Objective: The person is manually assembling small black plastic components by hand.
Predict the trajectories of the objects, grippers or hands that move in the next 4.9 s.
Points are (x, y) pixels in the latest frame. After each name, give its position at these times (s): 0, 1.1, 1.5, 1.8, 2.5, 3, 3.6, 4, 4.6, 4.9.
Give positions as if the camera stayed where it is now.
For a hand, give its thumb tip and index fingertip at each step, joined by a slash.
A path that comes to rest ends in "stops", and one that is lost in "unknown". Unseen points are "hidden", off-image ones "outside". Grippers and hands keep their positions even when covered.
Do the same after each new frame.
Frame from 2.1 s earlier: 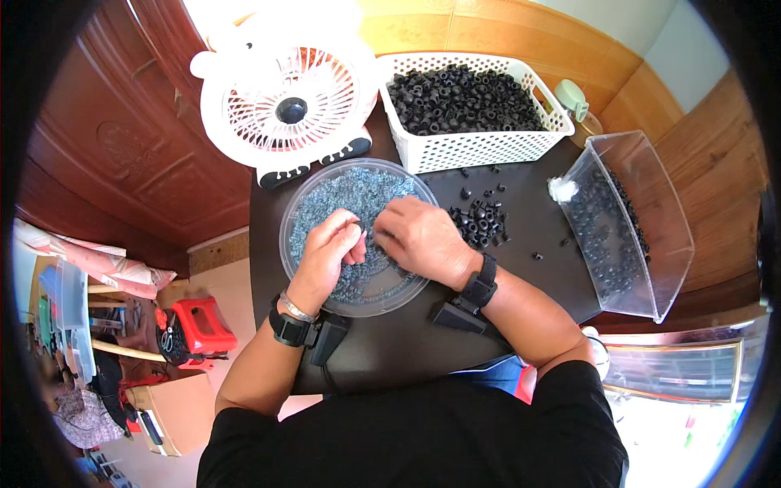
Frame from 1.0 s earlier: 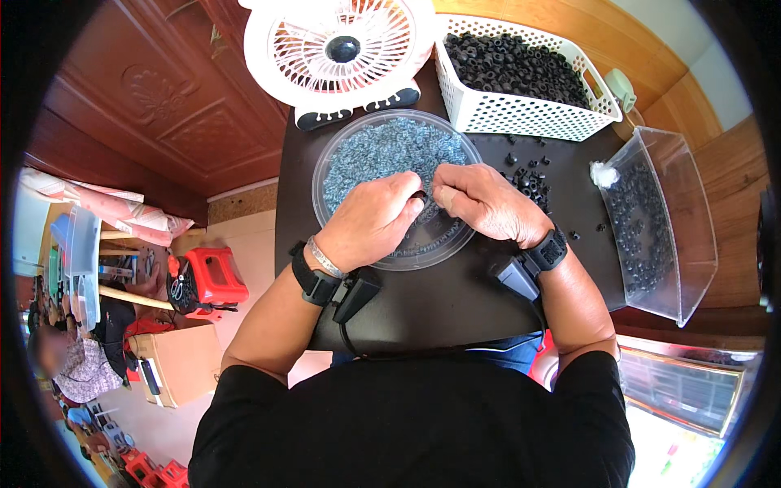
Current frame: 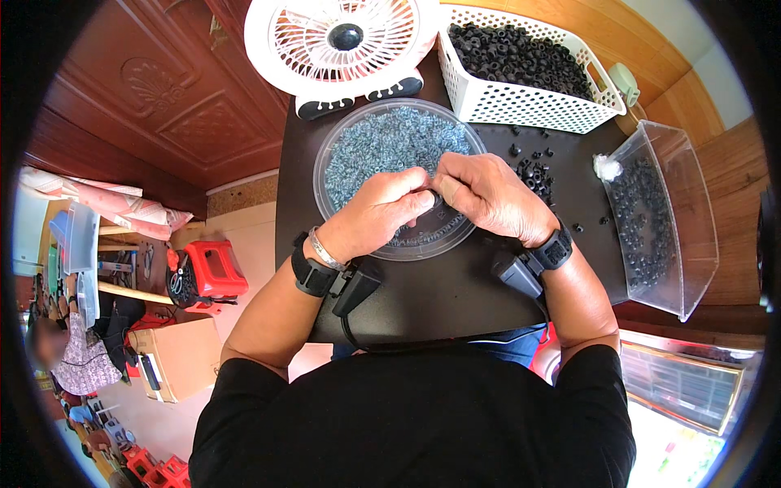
small black plastic ring: hidden (418, 166) (429, 182) (423, 181) (418, 181) (424, 185) (429, 192) stops
tiny translucent blue insert: hidden hidden hidden (426, 159) (431, 167) (440, 167) (440, 187) stops
left hand: (431, 197)/(425, 202) (408, 161)/(420, 173) (422, 177)/(432, 188) (416, 176)/(427, 188) (409, 170)/(418, 191) (418, 176)/(424, 193) (424, 191)/(426, 193) (429, 196)/(427, 198) (429, 195)/(427, 197) (431, 196)/(430, 203)
right hand: (438, 184)/(450, 188) (448, 194)/(449, 186) (440, 166)/(438, 159) (442, 173)/(435, 159) (443, 170)/(426, 158) (451, 169)/(439, 159) (455, 188)/(442, 182) (456, 189)/(449, 178) (453, 194)/(447, 183) (449, 197)/(444, 188)

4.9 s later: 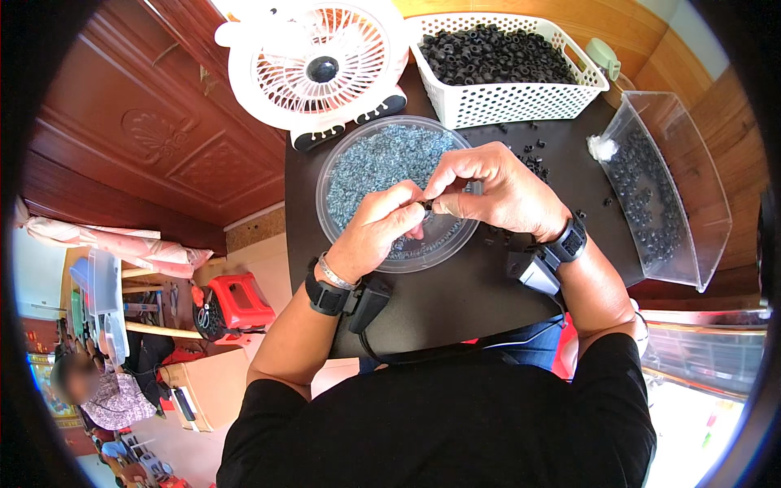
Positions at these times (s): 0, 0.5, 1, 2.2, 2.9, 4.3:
small black plastic ring: (425, 206) (425, 206) (420, 197) (414, 191) (420, 198) (441, 172)
left hand: (423, 207)/(426, 214) (420, 203)/(425, 213) (410, 189)/(423, 202) (402, 181)/(424, 188) (405, 188)/(426, 191) (377, 179)/(401, 190)
right hand: (440, 206)/(433, 199) (436, 200)/(429, 193) (427, 188)/(420, 183) (414, 207)/(417, 175) (414, 212)/(413, 180) (433, 191)/(444, 157)

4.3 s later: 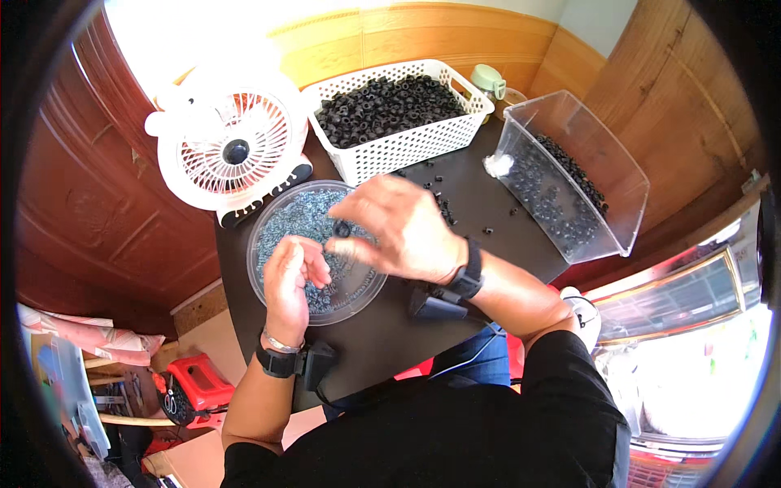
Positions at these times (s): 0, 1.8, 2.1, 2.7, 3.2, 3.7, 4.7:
small black plastic ring: hidden (326, 243) (326, 242) (294, 231) (321, 239) (331, 245) (316, 246)
left hand: (293, 244)/(316, 250) (317, 242)/(333, 241) (316, 241)/(332, 241) (284, 232)/(300, 237) (310, 240)/(324, 242) (320, 243)/(335, 248) (307, 243)/(323, 250)
right hand: (340, 246)/(342, 214) (328, 255)/(318, 235) (330, 252)/(322, 233) (336, 258)/(336, 251) (342, 227)/(337, 225) (339, 225)/(338, 231) (349, 220)/(353, 215)

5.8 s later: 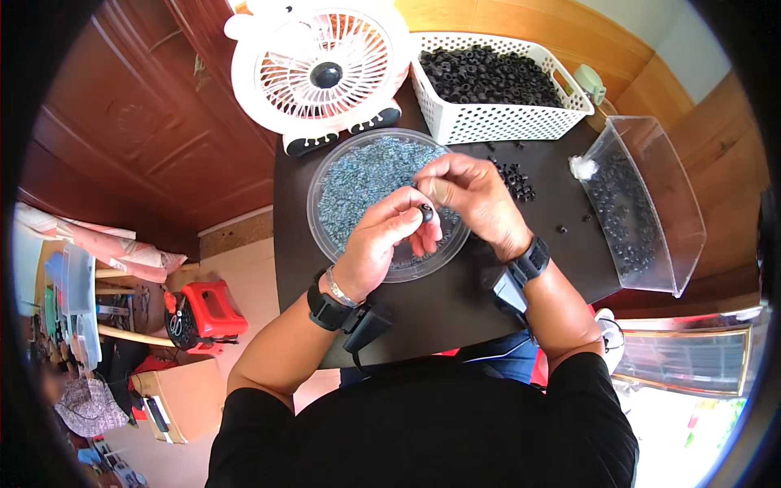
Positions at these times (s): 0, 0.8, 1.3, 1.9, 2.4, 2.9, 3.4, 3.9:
right hand: (425, 185)/(419, 180) (435, 188)/(425, 177) (440, 187)/(430, 178) (439, 196)/(432, 195) (434, 199)/(427, 200) (437, 197)/(428, 194) (430, 202)/(424, 200) (424, 197)/(421, 194)

